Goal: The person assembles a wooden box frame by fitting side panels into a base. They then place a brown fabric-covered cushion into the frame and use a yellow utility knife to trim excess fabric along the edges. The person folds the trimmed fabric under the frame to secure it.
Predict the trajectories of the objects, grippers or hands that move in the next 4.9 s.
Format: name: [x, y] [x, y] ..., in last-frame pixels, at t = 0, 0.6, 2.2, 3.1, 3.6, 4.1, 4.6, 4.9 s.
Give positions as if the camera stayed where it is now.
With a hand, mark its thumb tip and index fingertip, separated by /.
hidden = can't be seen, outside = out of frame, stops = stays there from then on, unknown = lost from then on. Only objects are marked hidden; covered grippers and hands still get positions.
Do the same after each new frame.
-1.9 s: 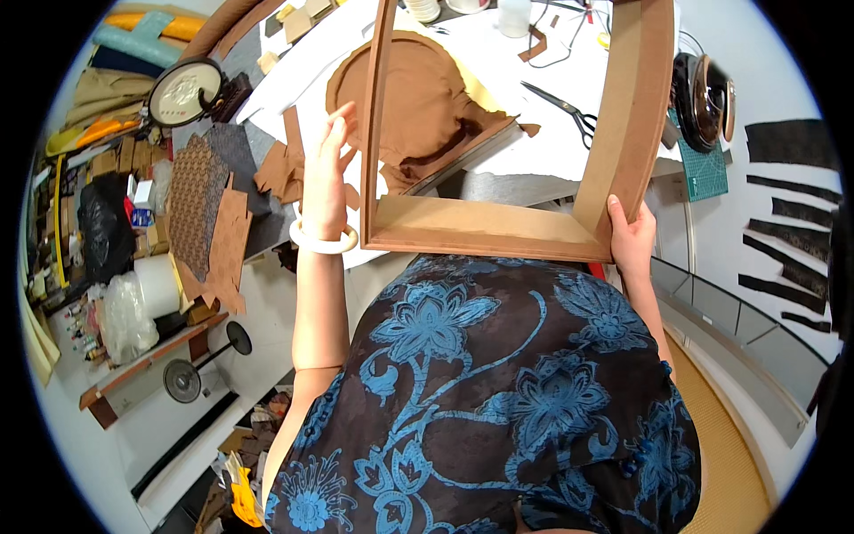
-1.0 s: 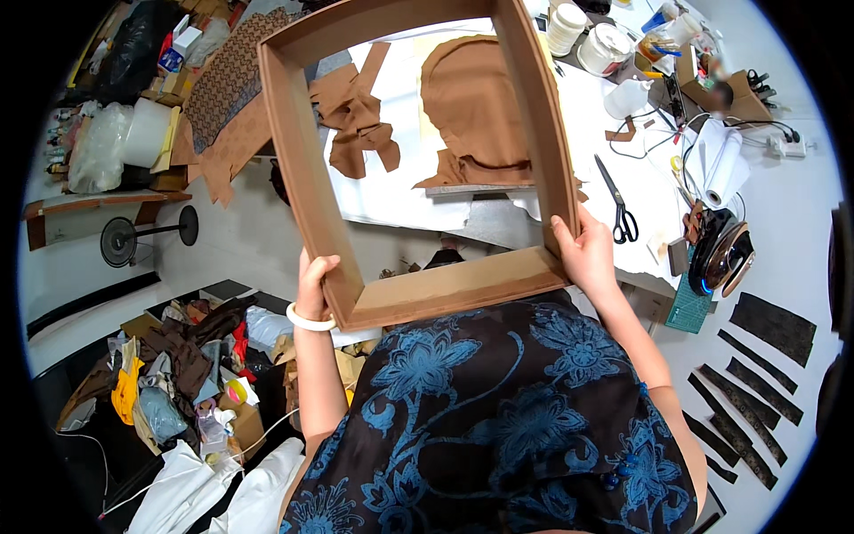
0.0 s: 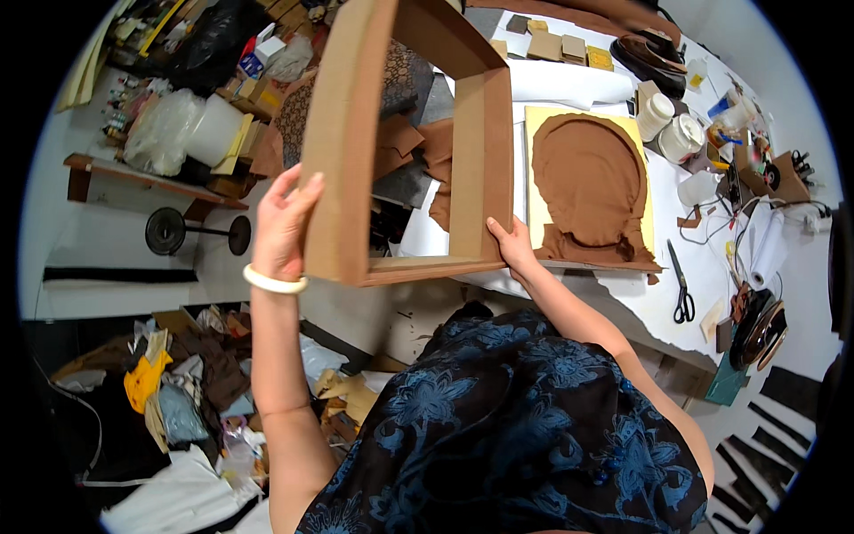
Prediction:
brown rectangular box frame: [414, 140] [442, 162] [424, 179] [529, 192] [494, 190] [472, 179] [465, 177] [455, 173]
stack of patterned and brown leather sheets: [350, 113] [350, 113] [350, 113] [350, 113] [350, 113] [350, 113] [329, 120] [329, 113]
left hand: [318, 181]/[313, 164] [403, 191]/[385, 173] [317, 217]/[332, 209] [427, 211]/[462, 222] [404, 201]/[432, 216] [349, 178]/[382, 182] [339, 157]/[355, 148] [331, 154]/[346, 146]
right hand: [488, 219]/[487, 213] [462, 239]/[493, 220] [509, 230]/[532, 204] [628, 266]/[637, 235] [564, 250]/[575, 225] [551, 245]/[563, 221] [545, 234]/[556, 212] [534, 226]/[545, 205]

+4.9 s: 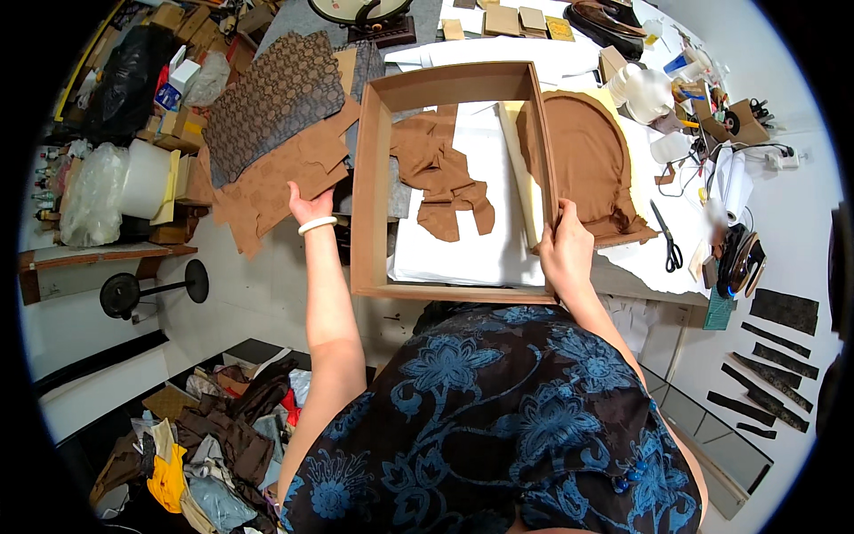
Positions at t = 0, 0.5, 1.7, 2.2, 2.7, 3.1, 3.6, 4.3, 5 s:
brown rectangular box frame: [454, 180] [441, 171] [483, 164] [470, 174] [476, 175] [471, 183] [470, 188] [470, 177] [470, 175]
stack of patterned and brown leather sheets: [278, 133] [278, 124] [305, 157] stops
left hand: [287, 180]/[300, 165] [305, 171]/[333, 173] [398, 198]/[397, 166] [389, 202]/[381, 175] [527, 273]/[522, 252] [532, 274]/[515, 275] [526, 273]/[516, 274] [490, 271]/[480, 265] [490, 265]/[492, 262]
right hand: [551, 224]/[558, 201] [525, 217]/[534, 198] [559, 204]/[572, 188] [549, 205]/[559, 193] [550, 246]/[541, 231] [561, 264]/[548, 256] [560, 270]/[549, 255] [509, 273]/[507, 268] [507, 266]/[502, 260]

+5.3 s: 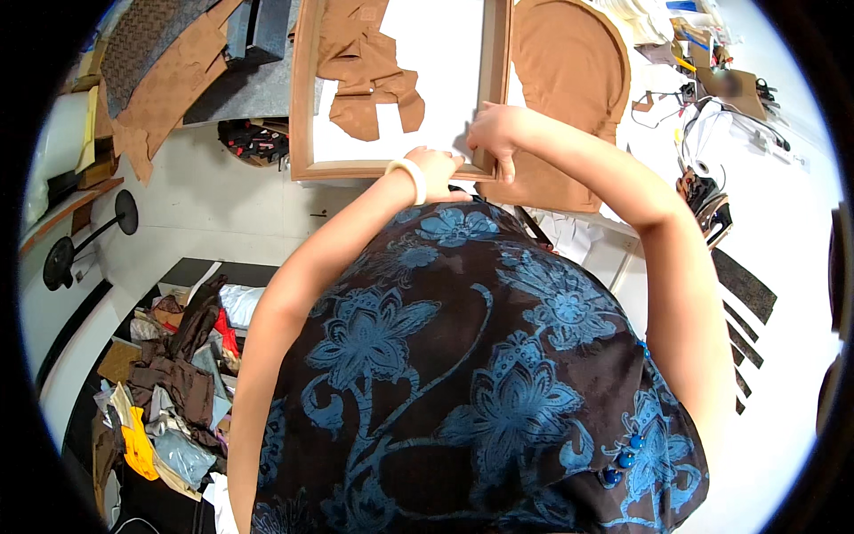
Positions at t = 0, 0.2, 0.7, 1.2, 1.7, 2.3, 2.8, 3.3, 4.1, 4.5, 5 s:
brown rectangular box frame: [400, 73] [402, 74] [403, 74] [402, 61] [398, 49] [401, 68] [405, 60] [409, 55] [405, 56] [404, 54] [401, 65]
long narrow brown panel strip: hidden hidden [486, 72] [489, 54] outside [166, 40] [167, 66] stops
left hand: [466, 192]/[455, 165] [454, 182]/[451, 175] [451, 179]/[450, 175] [461, 175]/[456, 172] [354, 39]/[385, 15] [187, 68]/[176, 59] [307, 126]/[292, 117] [322, 141]/[303, 116] [320, 157]/[308, 140] [315, 166]/[305, 150] [329, 158]/[304, 156]
right hand: [514, 180]/[484, 153] [506, 170]/[481, 154] [499, 170]/[481, 157] [487, 170]/[482, 166] [392, 159]/[357, 166] [349, 167]/[357, 159] [374, 170]/[383, 164] [288, 120]/[315, 110] [299, 35]/[321, 41] [295, 23]/[321, 27] [293, 140]/[319, 123]

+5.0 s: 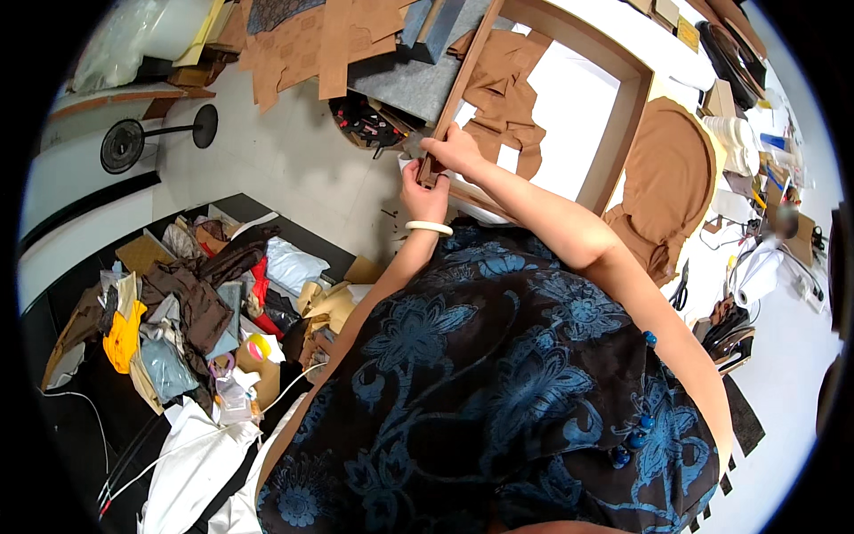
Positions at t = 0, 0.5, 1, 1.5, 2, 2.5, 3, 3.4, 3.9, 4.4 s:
brown rectangular box frame: [536, 120] [535, 109] [547, 112] [546, 120] [574, 157] [664, 248] [699, 307] [684, 290] [696, 219] [684, 200]
brown fabric-covered foam cushion insert: [663, 184] [663, 184] [663, 184] [663, 184] [663, 184] [663, 184] [660, 202] [668, 207] [670, 196] [670, 196]
long narrow brown panel strip: [462, 83] [462, 59] outside stops
left hand: [443, 172]/[420, 161] [441, 171]/[425, 156] [445, 174]/[431, 161] [441, 177]/[439, 163] [416, 177]/[422, 166] [541, 278]/[552, 273] [577, 256]/[595, 250] [608, 222]/[613, 215] [602, 174]/[606, 177] [590, 145]/[592, 163]
right hand: [418, 142]/[443, 137] [403, 137]/[421, 133] [345, 38]/[382, 15] [530, 235]/[530, 225] [542, 264]/[546, 250] [698, 333]/[712, 330] [707, 380]/[711, 382] [665, 388]/[668, 381] [664, 324]/[669, 317] [656, 301]/[660, 291]

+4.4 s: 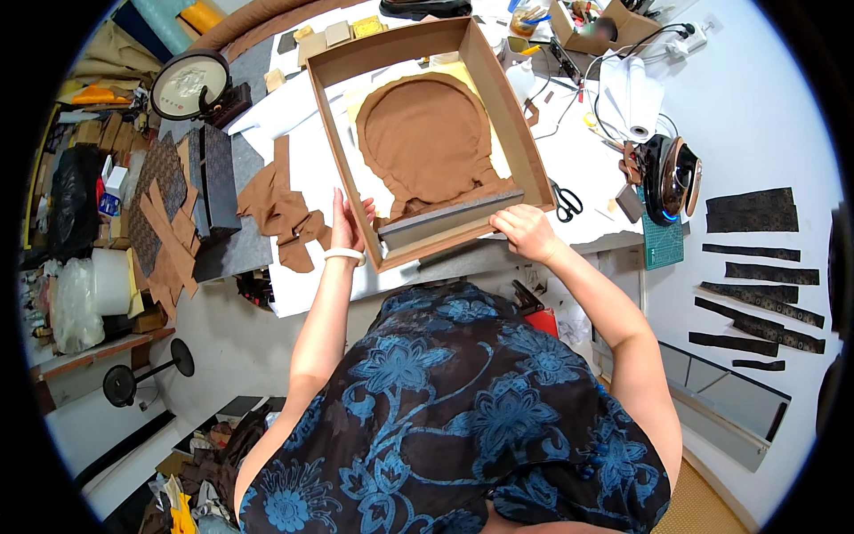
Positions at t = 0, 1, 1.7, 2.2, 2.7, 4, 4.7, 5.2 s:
brown rectangular box frame: [427, 140] [427, 149] [427, 143] [412, 154] [405, 142] [416, 138] [419, 156] [416, 177]
wide brown panel strip: [460, 238] [433, 149] [572, 184] stops
left hand: [332, 189]/[362, 194] [351, 198]/[365, 199] [353, 200]/[364, 197] [340, 218]/[352, 213] [329, 200]/[346, 204] [324, 172]/[346, 188] [326, 183]/[346, 195] [330, 203]/[349, 210]
right hand: [507, 231]/[495, 221] [540, 153]/[548, 146] [583, 173]/[592, 167] [491, 112]/[475, 123] [479, 82]/[462, 92] [484, 76]/[469, 89] [531, 215]/[521, 221] [495, 247]/[495, 236]

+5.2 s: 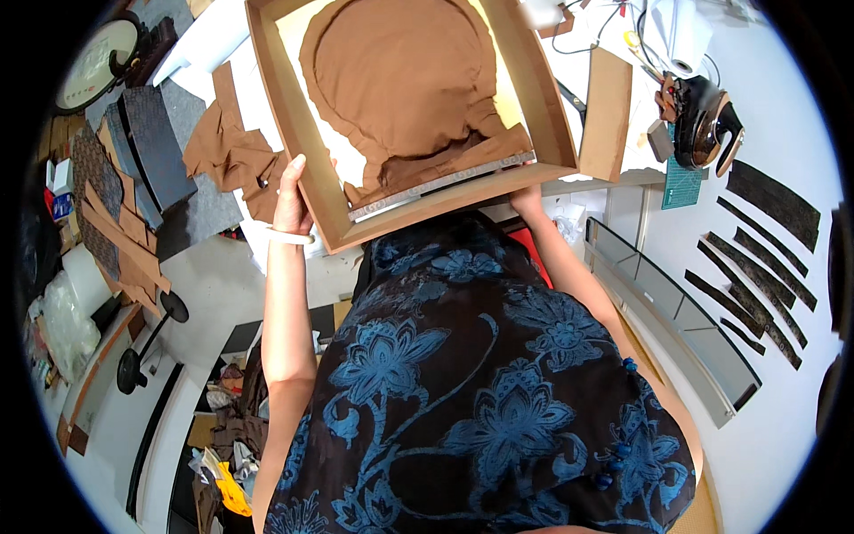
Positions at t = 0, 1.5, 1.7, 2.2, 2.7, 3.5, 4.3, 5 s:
wide brown panel strip: [606, 115] [606, 115] [606, 115] [606, 115] [603, 108] [614, 82] [435, 193] [446, 188]
left hand: [297, 156]/[324, 152] [325, 174]/[348, 169] [307, 157]/[326, 149] [292, 94]/[301, 96] [413, 198]/[401, 181] [405, 196]/[388, 183] [412, 194]/[397, 170] [365, 218]/[339, 202]
right hand: [504, 169]/[503, 155] [534, 126]/[523, 127] [539, 94]/[533, 93] [516, 32]/[508, 45] [582, 116]/[587, 108] [655, 143]/[657, 142] [518, 190]/[503, 182] [516, 165]/[537, 134]

